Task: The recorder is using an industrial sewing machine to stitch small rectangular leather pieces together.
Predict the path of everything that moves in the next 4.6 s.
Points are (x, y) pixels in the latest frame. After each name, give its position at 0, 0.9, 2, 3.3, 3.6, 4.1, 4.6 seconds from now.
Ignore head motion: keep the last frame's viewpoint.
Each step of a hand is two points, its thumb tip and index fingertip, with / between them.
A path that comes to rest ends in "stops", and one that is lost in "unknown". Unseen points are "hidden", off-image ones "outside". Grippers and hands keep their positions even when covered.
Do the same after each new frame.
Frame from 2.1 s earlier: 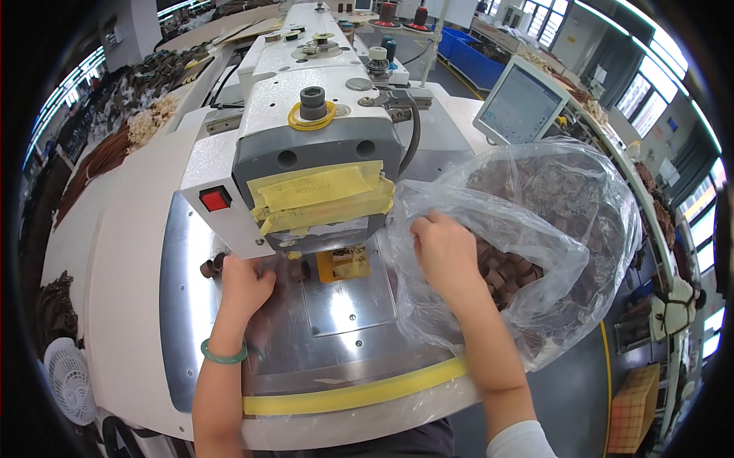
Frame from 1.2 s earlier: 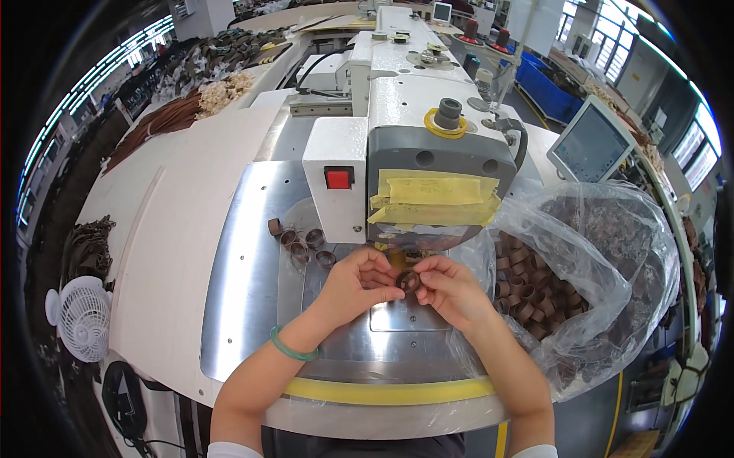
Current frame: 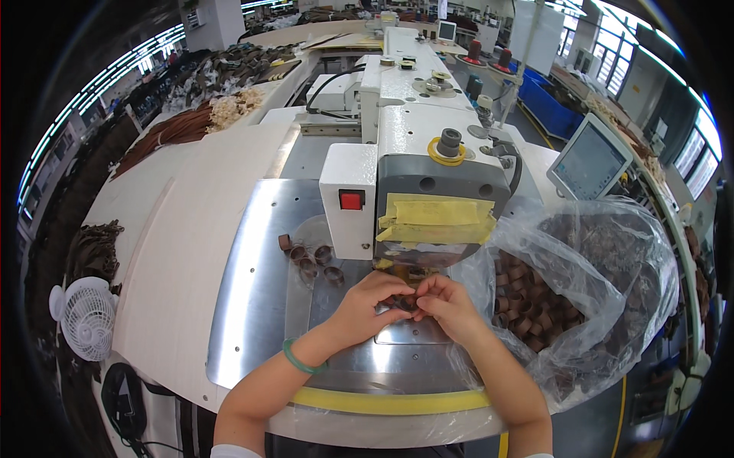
brown leather loop: (406, 302) (404, 286) (411, 275) stops
left hand: (406, 316)/(408, 292) (387, 285)/(396, 281) (408, 277)/(401, 270) stops
right hand: (418, 301)/(418, 293) (423, 295)/(420, 284) (423, 279)/(428, 271) stops

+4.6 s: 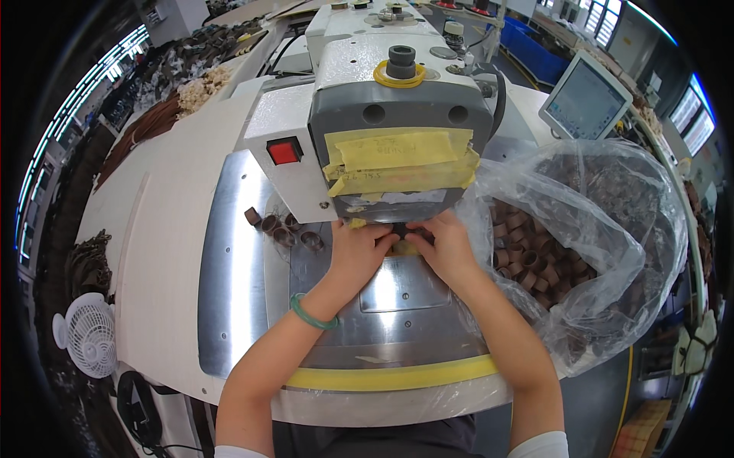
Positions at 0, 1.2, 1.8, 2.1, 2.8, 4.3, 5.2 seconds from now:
brown leather loop: (400, 231) (395, 234) (401, 234) (401, 234) (401, 232) (397, 267) (390, 259)
left hand: (394, 238)/(389, 233) (395, 238)/(388, 229) (395, 239)/(388, 230) (395, 238)/(389, 229) (393, 237)/(386, 227) (382, 270)/(386, 258) (379, 257)/(389, 243)
right hand: (410, 239)/(414, 230) (411, 240)/(413, 231) (413, 238)/(417, 230) (413, 238)/(417, 230) (414, 237)/(416, 226) (404, 282)/(410, 261) (391, 274)/(402, 269)

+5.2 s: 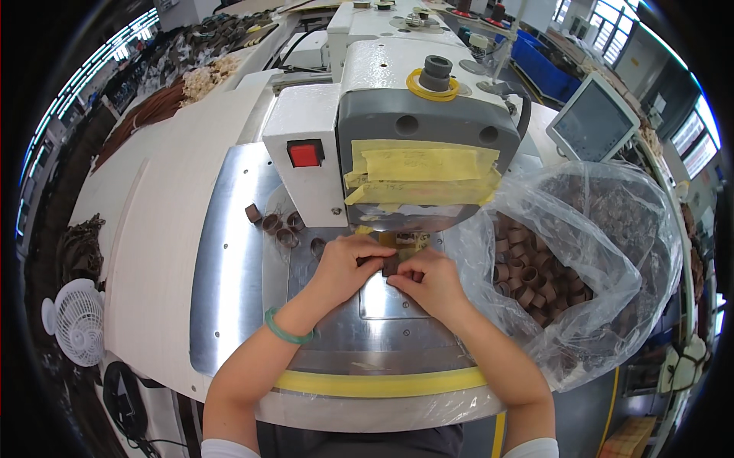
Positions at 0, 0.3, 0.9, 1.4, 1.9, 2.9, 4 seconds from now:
brown leather loop: (390, 266) (388, 264) (377, 262) (501, 219) hidden hidden hidden
brown leather loop: (318, 246) (318, 246) (318, 246) (318, 246) (398, 270) (391, 246) (400, 237)
brown leather loop: hidden hidden hidden (267, 230) (321, 240) stops
left hand: (380, 264)/(390, 250) (371, 264)/(386, 248) (334, 251)/(352, 238) (307, 237)/(321, 230) (389, 280)/(388, 265) (385, 248)/(390, 240) (395, 242)/(391, 234)
right hand: (391, 281)/(402, 277) (391, 281)/(400, 278) (398, 272)/(404, 259) (508, 241)/(506, 234) (411, 262)/(401, 265) (410, 257)/(405, 251) (409, 248)/(417, 238)

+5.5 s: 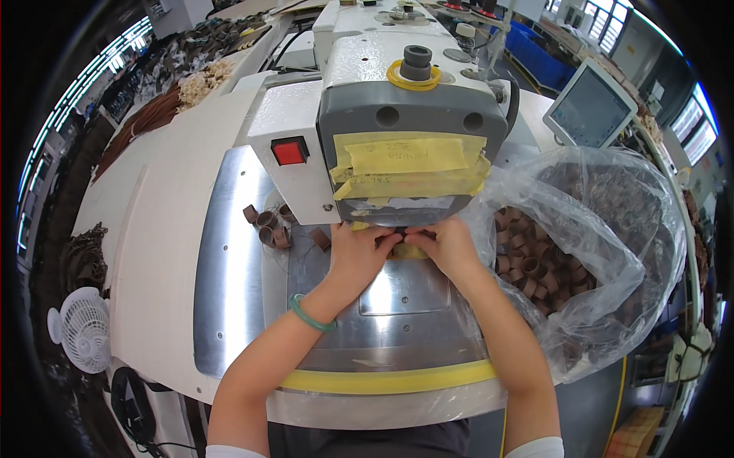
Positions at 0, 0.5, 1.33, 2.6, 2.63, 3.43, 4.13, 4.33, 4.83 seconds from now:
right hand: (411, 243)/(411, 231) (410, 240)/(415, 230) (412, 238)/(416, 229) (412, 242)/(416, 231) (411, 247)/(415, 235) (409, 257)/(404, 245) (412, 240)/(413, 229) stops

